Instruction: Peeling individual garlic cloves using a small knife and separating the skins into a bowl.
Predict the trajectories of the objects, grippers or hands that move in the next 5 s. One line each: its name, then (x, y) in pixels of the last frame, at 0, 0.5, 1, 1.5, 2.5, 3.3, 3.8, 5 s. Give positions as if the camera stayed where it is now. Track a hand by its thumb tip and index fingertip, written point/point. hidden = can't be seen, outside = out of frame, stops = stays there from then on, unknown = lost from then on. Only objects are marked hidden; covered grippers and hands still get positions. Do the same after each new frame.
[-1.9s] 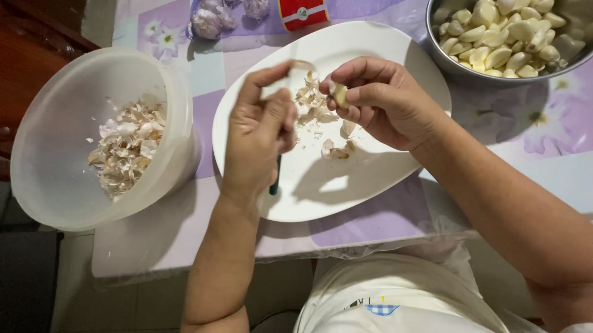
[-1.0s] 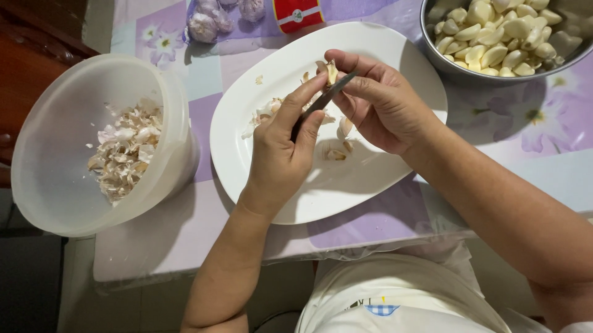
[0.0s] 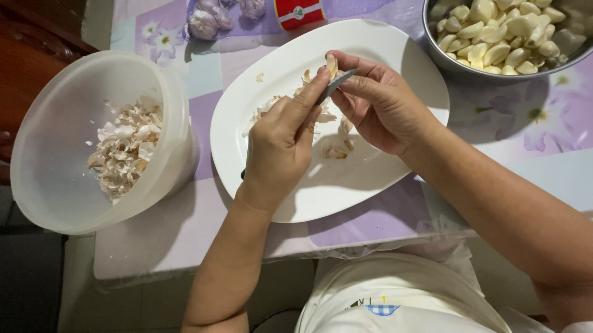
small knife with green handle: (328, 91) (281, 78) (324, 98) (321, 96) (313, 91) (317, 91) stops
garlic clove: (332, 68) (329, 85) (328, 78) (336, 78) (328, 79) (329, 76) (333, 80) (327, 83)
left hand: (318, 110)/(323, 77) (283, 95)/(281, 56) (321, 114)/(321, 70) (321, 110)/(326, 71) (310, 107)/(316, 67) (309, 106)/(319, 75) (314, 109)/(323, 75) (312, 111)/(318, 73)
right hand: (337, 82)/(330, 58) (333, 91)/(324, 67) (334, 90)/(328, 64) (332, 89)/(337, 70) (337, 78)/(336, 68) (338, 73)/(337, 68) (335, 85)/(337, 70) (332, 91)/(331, 61)

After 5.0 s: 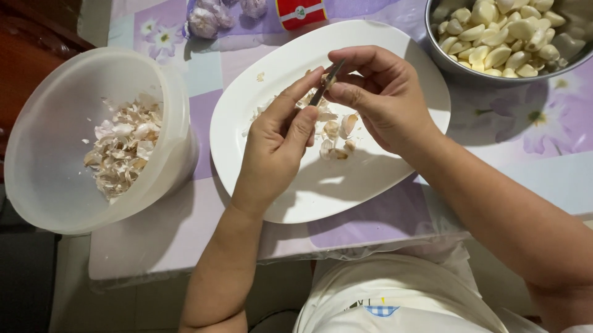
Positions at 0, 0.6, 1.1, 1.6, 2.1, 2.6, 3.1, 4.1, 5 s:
small knife with green handle: (319, 94) (321, 91) (315, 87) (295, 85) (301, 87) (313, 95) (335, 99) (323, 92) (291, 82)
garlic clove: (329, 82) (332, 83) (328, 77) (393, 15) hidden hidden hidden hidden hidden
garlic clove: (348, 125) (348, 125) (348, 125) (348, 125) (348, 125) (334, 92) (336, 74) (332, 85) (334, 79)
left hand: (314, 110)/(320, 72) (316, 107)/(322, 67) (311, 105)/(320, 67) (294, 102)/(296, 61) (298, 103)/(303, 69) (313, 111)/(316, 73) (330, 116)/(336, 77) (314, 108)/(325, 79) (289, 96)/(295, 65)
right hand: (334, 91)/(333, 60) (332, 92)/(348, 39) (332, 87)/(341, 40) (399, 31)/(411, 10) (366, 95)/(353, 92) (339, 94)/(331, 87) (342, 81)/(330, 62) (342, 84)/(330, 63) (341, 81)/(325, 67)

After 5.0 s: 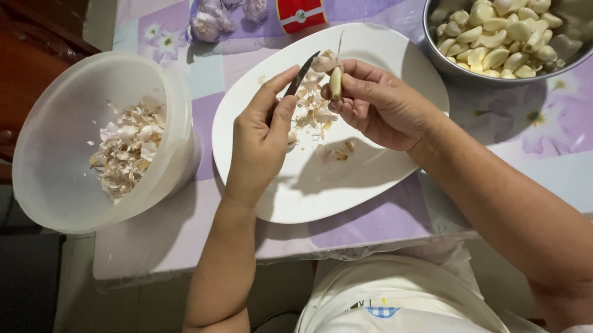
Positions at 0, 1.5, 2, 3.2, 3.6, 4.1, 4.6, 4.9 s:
small knife with green handle: (294, 86) (333, 92) (293, 79) (327, 94) (313, 95) (309, 89) (270, 77) (311, 95)
left hand: (292, 100)/(298, 70) (321, 114)/(327, 82) (292, 99)/(296, 63) (318, 114)/(322, 79) (310, 110)/(317, 77) (308, 105)/(310, 70) (273, 96)/(268, 59) (306, 111)/(310, 78)
right hand: (342, 85)/(327, 71) (342, 80)/(330, 59) (335, 93)/(314, 68) (345, 84)/(330, 60) (339, 86)/(327, 63) (334, 96)/(329, 65) (331, 104)/(322, 79) (331, 101)/(331, 77)

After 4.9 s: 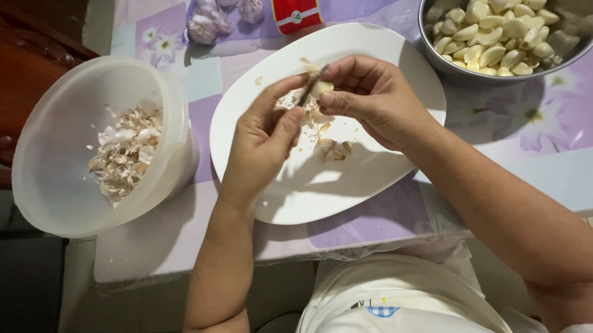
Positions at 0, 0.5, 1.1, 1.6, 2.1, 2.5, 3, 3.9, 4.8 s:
small knife with green handle: (306, 95) (310, 97) (316, 98) (309, 91) (263, 77) (279, 85) (291, 90) (309, 97) (321, 104)
garlic clove: (323, 90) (328, 84) (331, 82) (332, 85) (333, 76) (336, 81) hidden hidden hidden
small garlic clove: hidden hidden hidden hidden (348, 147) (348, 147) (348, 147) (327, 102) (331, 94)
left hand: (301, 111)/(304, 78) (303, 114)/(310, 82) (306, 114)/(316, 83) (302, 107)/(308, 75) (265, 93)/(258, 56) (280, 99)/(282, 72) (289, 106)/(286, 63) (307, 113)/(310, 85) (316, 119)/(327, 91)
right hand: (327, 101)/(326, 77) (332, 96)/(330, 74) (339, 87)/(334, 62) (331, 96)/(329, 70) (337, 87)/(331, 61) (337, 99)/(341, 76) (407, 12)/outside (331, 107)/(322, 97) (337, 100)/(343, 91)

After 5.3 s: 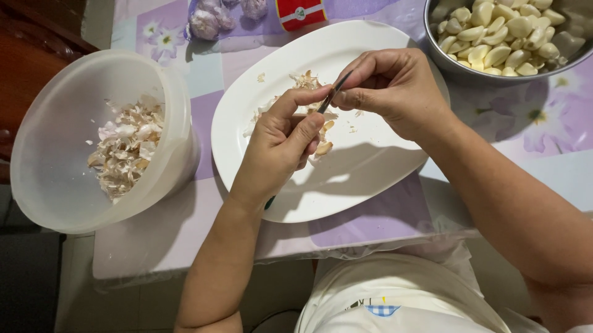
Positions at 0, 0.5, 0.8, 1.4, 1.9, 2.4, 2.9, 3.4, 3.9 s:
small knife with green handle: (326, 102) (324, 100) (322, 98) (328, 102) (323, 97) (321, 93) (314, 96) (324, 104) (327, 103)
left hand: (319, 116)/(331, 94) (319, 112)/(328, 95) (315, 112)/(324, 91) (325, 118)/(333, 89) (318, 112)/(327, 90) (318, 109)/(326, 86) (316, 112)/(314, 79) (324, 119)/(329, 88) (323, 118)/(330, 86)
right hand: (338, 100)/(349, 92) (332, 102)/(340, 94) (340, 94)/(340, 82) (340, 96)/(349, 88) (332, 98)/(339, 87) (334, 99)/(336, 75) (338, 95)/(338, 76) (338, 97)/(338, 79) (340, 98)/(342, 82)

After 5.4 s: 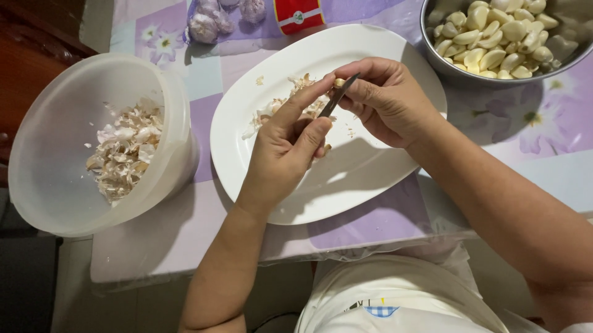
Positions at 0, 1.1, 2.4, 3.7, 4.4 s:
small knife with green handle: (330, 105) (308, 99) (323, 102) (326, 104) (319, 101)
left hand: (329, 122)/(331, 79) (310, 113)/(313, 73) (317, 114)/(328, 83) (327, 120)/(330, 80) (315, 116)/(325, 78)

